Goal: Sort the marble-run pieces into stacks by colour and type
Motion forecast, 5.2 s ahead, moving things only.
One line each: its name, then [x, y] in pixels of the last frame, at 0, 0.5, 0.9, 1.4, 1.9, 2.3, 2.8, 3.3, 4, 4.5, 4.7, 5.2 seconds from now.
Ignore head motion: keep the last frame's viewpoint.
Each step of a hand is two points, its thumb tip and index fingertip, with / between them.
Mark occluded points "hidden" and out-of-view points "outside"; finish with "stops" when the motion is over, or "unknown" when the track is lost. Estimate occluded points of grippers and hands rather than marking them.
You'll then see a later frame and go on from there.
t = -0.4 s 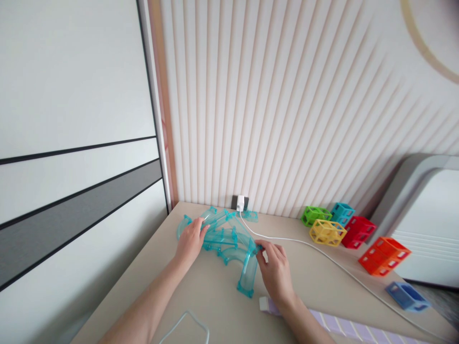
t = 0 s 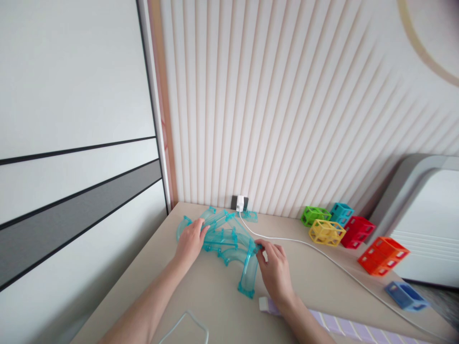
straight translucent teal track piece: [245, 238] [245, 238] [246, 237] [248, 233] [249, 233] [246, 235] [247, 236] [247, 237] [246, 236] [248, 236] [253, 232] [248, 232]
left hand: [207, 226]/[205, 226] [207, 226]/[206, 226] [208, 226]/[206, 227] [209, 227]/[207, 229] [209, 227]/[207, 229] [203, 227]/[204, 227] [204, 229]/[201, 228] [203, 228]/[199, 228] [206, 231]/[199, 233] stops
right hand: [261, 248]/[255, 244] [262, 247]/[256, 242] [262, 247]/[255, 243] [265, 245]/[261, 240] [266, 243]/[264, 238] [263, 248]/[259, 243] [264, 249]/[260, 243] [266, 250]/[260, 244] [266, 250]/[259, 245] [269, 250]/[262, 244] [269, 246]/[265, 241] [264, 245]/[258, 240]

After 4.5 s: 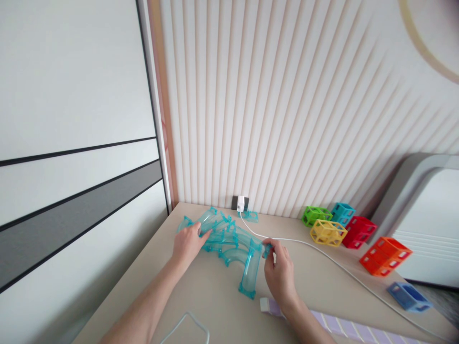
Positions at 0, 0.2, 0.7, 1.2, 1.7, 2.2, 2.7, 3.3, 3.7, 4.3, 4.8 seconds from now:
straight translucent teal track piece: [249, 236] [254, 232] [249, 232] [248, 233] [253, 229] [248, 234] [241, 244] [241, 233] [233, 238] stops
straight translucent teal track piece: [214, 227] [217, 227] [215, 228] [210, 221] [201, 213] [226, 229] [226, 239] stops
left hand: [208, 230]/[200, 235] [208, 232]/[201, 235] [208, 233]/[201, 237] [208, 229]/[200, 234] [205, 220]/[205, 216] [230, 242]/[231, 242] [235, 249]/[234, 249] [237, 256]/[237, 250] [238, 256]/[238, 255] [237, 254]/[237, 254] [236, 255]/[237, 246]
right hand: [270, 251]/[263, 245] [271, 247]/[266, 241] [266, 246]/[260, 241] [266, 247]/[261, 241] [268, 246]/[268, 243] [261, 255]/[261, 253] [249, 263]/[245, 252] [256, 250]/[251, 242] [244, 260]/[243, 247] [243, 260]/[241, 247] [243, 262]/[242, 243]

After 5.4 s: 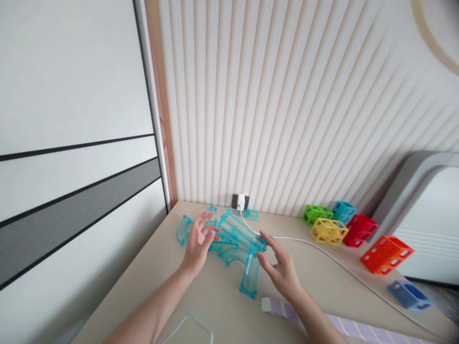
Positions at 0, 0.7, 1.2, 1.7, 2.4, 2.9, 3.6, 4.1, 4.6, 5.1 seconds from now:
straight translucent teal track piece: [244, 231] [247, 236] [247, 237] [247, 238] [248, 234] [248, 234] [248, 236] [246, 236] [248, 238] [246, 244]
straight translucent teal track piece: [241, 235] [246, 239] [246, 241] [246, 241] [248, 238] [248, 238] [248, 240] [246, 240] [248, 242] [246, 248]
left hand: [213, 228]/[209, 215] [224, 238]/[226, 223] [224, 240]/[226, 225] [225, 240]/[227, 227] [226, 241]/[227, 228] [227, 242]/[227, 229] [227, 244]/[227, 230] [226, 240]/[226, 228] [227, 243]/[227, 229] [231, 249]/[232, 234]
right hand: [258, 251]/[259, 232] [268, 249]/[272, 225] [268, 250]/[267, 227] [268, 249]/[267, 227] [270, 246]/[270, 226] [271, 244]/[271, 225] [270, 246]/[270, 225] [266, 248]/[270, 223] [268, 250]/[273, 223] [245, 264]/[239, 235]

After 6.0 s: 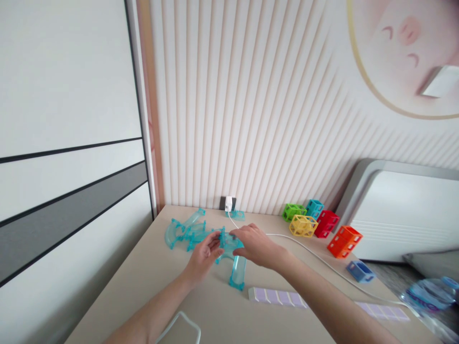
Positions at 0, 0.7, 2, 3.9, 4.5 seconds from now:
straight translucent teal track piece: [233, 242] [235, 243] hidden [266, 215] [269, 219]
straight translucent teal track piece: [232, 246] [234, 246] hidden [265, 217] [269, 221]
left hand: [223, 247]/[223, 233] [225, 249]/[225, 233] [225, 252]/[232, 256] [227, 259]/[234, 260] [230, 263]/[237, 263]

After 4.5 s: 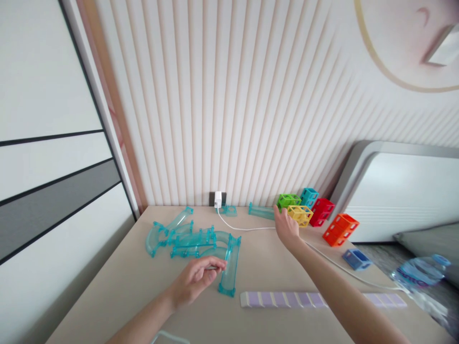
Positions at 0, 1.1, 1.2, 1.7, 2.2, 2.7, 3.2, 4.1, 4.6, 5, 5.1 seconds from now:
straight translucent teal track piece: [263, 212] [255, 214] [255, 214] [252, 217] [237, 225] [224, 254] [225, 253] [225, 256] [224, 251] [218, 235] [217, 234]
straight translucent teal track piece: [263, 214] [255, 216] [255, 216] [252, 219] [237, 229] [224, 258] [224, 257] [224, 260] [223, 256] [218, 240] [217, 239]
left hand: [217, 272]/[226, 270] [217, 273]/[226, 270] [218, 274]/[227, 271] [217, 274]/[226, 272] [213, 267]/[208, 232] [215, 267]/[214, 243] [216, 266]/[212, 246] [216, 271]/[213, 246] [213, 264]/[210, 244] [197, 244]/[195, 230] [197, 244]/[194, 231]
right hand: [279, 218]/[273, 207] [254, 217]/[254, 210] [254, 218]/[253, 212] [250, 222]/[249, 215] [234, 234]/[229, 219] [221, 265]/[216, 243] [229, 260]/[220, 242] [226, 262]/[218, 247] [230, 260]/[224, 239] [245, 238]/[242, 221] [244, 239]/[239, 224]

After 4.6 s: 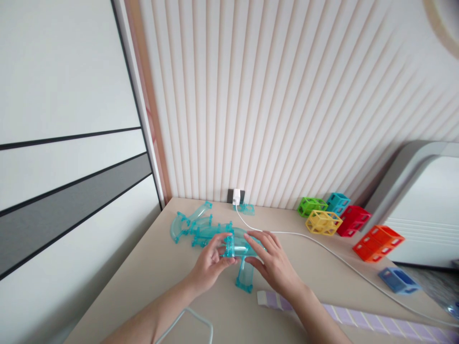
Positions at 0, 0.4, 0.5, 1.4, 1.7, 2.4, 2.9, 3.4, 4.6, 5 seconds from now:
straight translucent teal track piece: [243, 247] [238, 230] [237, 229] [241, 230] [243, 231] [253, 226] [278, 204] [278, 207] stops
straight translucent teal track piece: [242, 250] [238, 235] [237, 234] [241, 235] [243, 236] [253, 230] [278, 207] stops
left hand: [232, 257]/[230, 238] [219, 236]/[215, 223] [219, 235]/[214, 223] [221, 237]/[220, 226] [220, 237]/[221, 226] [232, 236]/[231, 222] [268, 208]/[265, 203] [269, 209]/[267, 207] unknown
right hand: [249, 255]/[244, 235] [266, 237]/[263, 219] [264, 237]/[258, 222] [265, 239]/[259, 227] [268, 237]/[259, 227] [280, 231]/[271, 220] [294, 208]/[289, 211] [288, 214]/[291, 212] stops

